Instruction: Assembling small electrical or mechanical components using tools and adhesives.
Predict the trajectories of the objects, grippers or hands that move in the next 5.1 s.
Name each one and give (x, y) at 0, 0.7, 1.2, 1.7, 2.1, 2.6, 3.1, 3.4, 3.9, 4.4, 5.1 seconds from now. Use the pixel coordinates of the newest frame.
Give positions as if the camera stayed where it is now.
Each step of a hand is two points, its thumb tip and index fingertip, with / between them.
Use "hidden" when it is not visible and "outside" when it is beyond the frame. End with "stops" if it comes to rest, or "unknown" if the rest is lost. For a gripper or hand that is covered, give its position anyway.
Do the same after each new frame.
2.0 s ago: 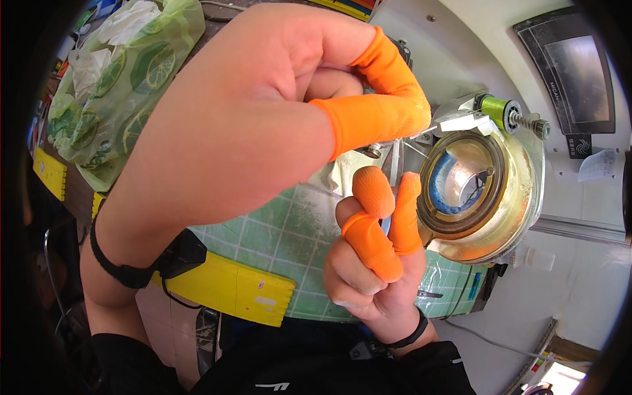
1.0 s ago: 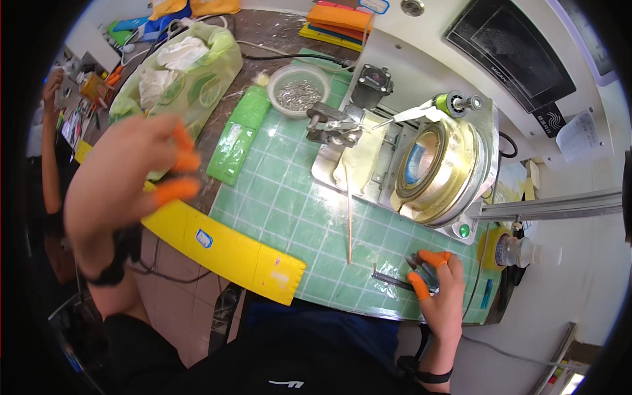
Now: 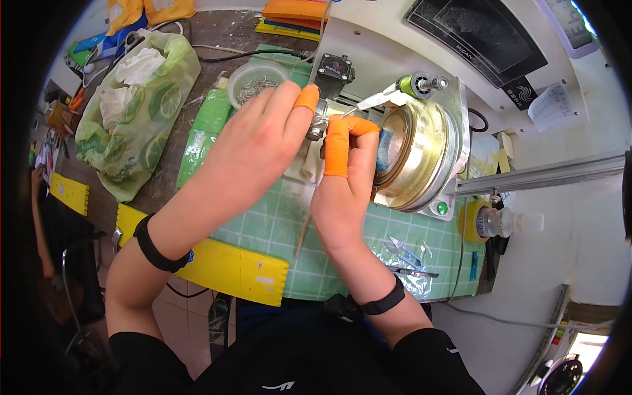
small white glue bottle: (529, 222) (529, 222) (529, 222) (529, 222) (529, 222) (529, 222) (529, 222) (529, 222) (596, 228) (487, 143) (472, 140)
tiny metal hook with thin line: hidden hidden hidden hidden hidden (331, 121) (336, 136) (338, 146) (343, 163) stops
left hand: (285, 133)/(303, 103) (282, 150)/(302, 128) (181, 133)/(190, 119) (151, 182)/(150, 164) (181, 179)/(169, 146) (309, 133)/(314, 112) (310, 163)/(306, 153) (299, 155)/(300, 147) (321, 163)/(328, 152) (328, 170)/(331, 150) (327, 171)/(330, 150)
right hand: (330, 134)/(332, 122) (323, 135)/(331, 122) (336, 134)/(336, 124) (333, 132)/(336, 121) (331, 132)/(333, 122) (329, 133)/(327, 120) (321, 210)/(304, 205) (534, 255)/(536, 248) (600, 247)/(594, 207) (540, 156)/(505, 105) (515, 148)/(479, 91)

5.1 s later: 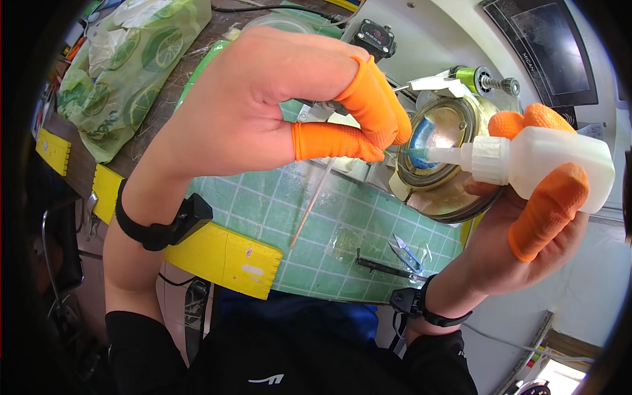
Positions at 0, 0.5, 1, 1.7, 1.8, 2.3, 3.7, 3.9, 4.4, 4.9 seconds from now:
small white glue bottle: (541, 164) (498, 253) (546, 242) (532, 250) stops
thin black metal blade: (390, 271) (390, 271) (390, 271) (388, 274) (395, 274) (589, 265) (587, 304) (381, 290) (391, 267) (391, 267)
left hand: (360, 157)/(373, 132) (338, 146)/(348, 131) (279, 111)/(280, 94) (340, 124)/(355, 110) (352, 130)/(369, 118) (357, 142)/(366, 130) (365, 152)/(373, 137) (341, 142)/(347, 122) (396, 135)/(431, 125) unknown
right hand: (591, 193)/(547, 112) (535, 295)/(537, 232) (544, 240)/(546, 233) (403, 282)/(406, 273) (405, 288)/(407, 276) (581, 290)/(576, 258) (527, 290)/(544, 255) (407, 293)/(413, 281) (506, 207)/(519, 208) (497, 269)/(512, 258)

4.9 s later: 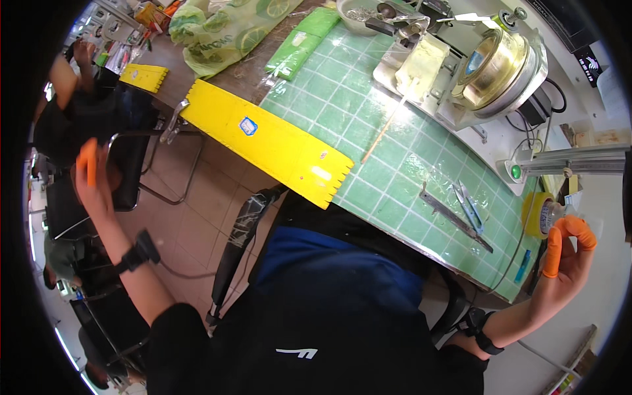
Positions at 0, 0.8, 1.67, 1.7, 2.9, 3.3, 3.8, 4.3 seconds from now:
tiny metal hook with thin line: hidden (362, 263) (399, 317) (399, 321) hidden hidden hidden hidden
left hand: (94, 159)/(91, 147) (335, 251)/(326, 234) (376, 306)/(387, 295) (378, 310)/(389, 299) (338, 235)/(338, 210) (308, 207)/(314, 192) (201, 159)/(199, 148) (78, 207)/(70, 205)
right hand: (555, 233)/(570, 221) (438, 343)/(477, 260) (391, 323)/(414, 293) (390, 329)/(412, 298) (369, 226)/(375, 225) (340, 205)/(340, 205) (301, 205)/(290, 164) (277, 190)/(256, 141)

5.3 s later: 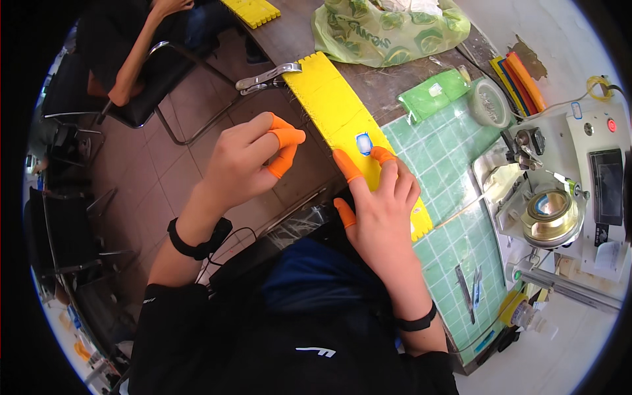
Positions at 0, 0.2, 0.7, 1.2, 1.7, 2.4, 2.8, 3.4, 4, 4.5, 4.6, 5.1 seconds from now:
left hand: (287, 146)/(296, 137) (295, 147)/(306, 138) (301, 150)/(309, 142) (296, 154)/(303, 144) (302, 149)/(310, 140) (319, 146)/(323, 138) (326, 150)/(326, 143) (321, 150)/(328, 141) (325, 151)/(328, 142) (321, 152)/(326, 142) (317, 151)/(324, 140) (352, 192)/(379, 180)
right hand: (347, 203)/(342, 159) (346, 199)/(338, 155) (348, 194)/(337, 151) (344, 188)/(334, 143) (345, 187)/(333, 144) (335, 190)/(359, 140) (342, 195)/(368, 144) (344, 190)/(369, 142) (343, 191)/(368, 143) (342, 192)/(367, 145) (342, 192)/(366, 145) (376, 214)/(393, 183)

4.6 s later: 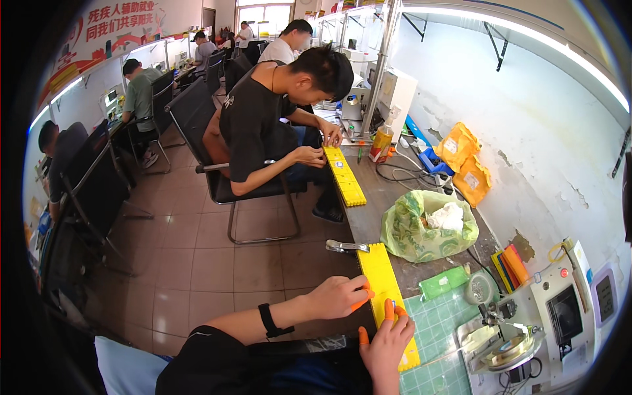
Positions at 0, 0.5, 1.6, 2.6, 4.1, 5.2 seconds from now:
left hand: (361, 301)/(368, 295) (380, 325)/(398, 320) (380, 387)/(396, 372) (446, 369)/(460, 359) (461, 370)/(480, 351) (483, 283)/(487, 280)
right hand: (365, 331)/(392, 305) (387, 343)/(404, 326) (392, 370)/(392, 363) (449, 372)/(465, 342) (434, 370)/(451, 356) (434, 384)/(439, 374)

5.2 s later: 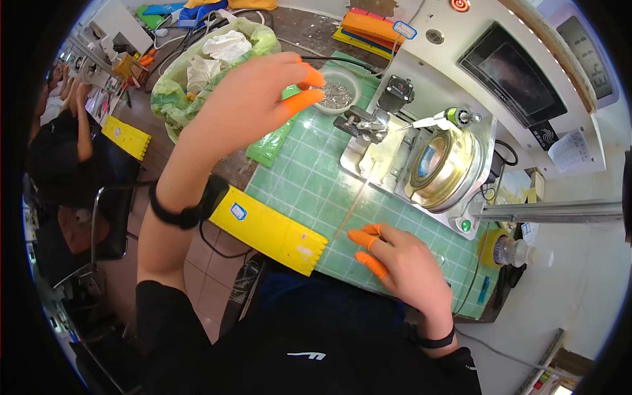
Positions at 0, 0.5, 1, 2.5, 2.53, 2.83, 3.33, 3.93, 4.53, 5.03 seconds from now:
left hand: (310, 93)/(315, 83) (344, 96)/(340, 94) (339, 90)/(342, 86) (337, 90)/(344, 84) (337, 91)/(343, 84) (345, 94)/(348, 92) (329, 73)/(334, 68) (327, 71)/(338, 69) (315, 111)/(327, 92) (331, 216)/(348, 209)
right hand: (363, 260)/(361, 240) (366, 249)/(362, 226) (367, 239)/(360, 220) (364, 244)/(360, 223) (364, 245)/(360, 224) (361, 246)/(360, 226) (358, 257)/(358, 231) (357, 257)/(357, 232) (364, 255)/(364, 234) (354, 227)/(357, 214)

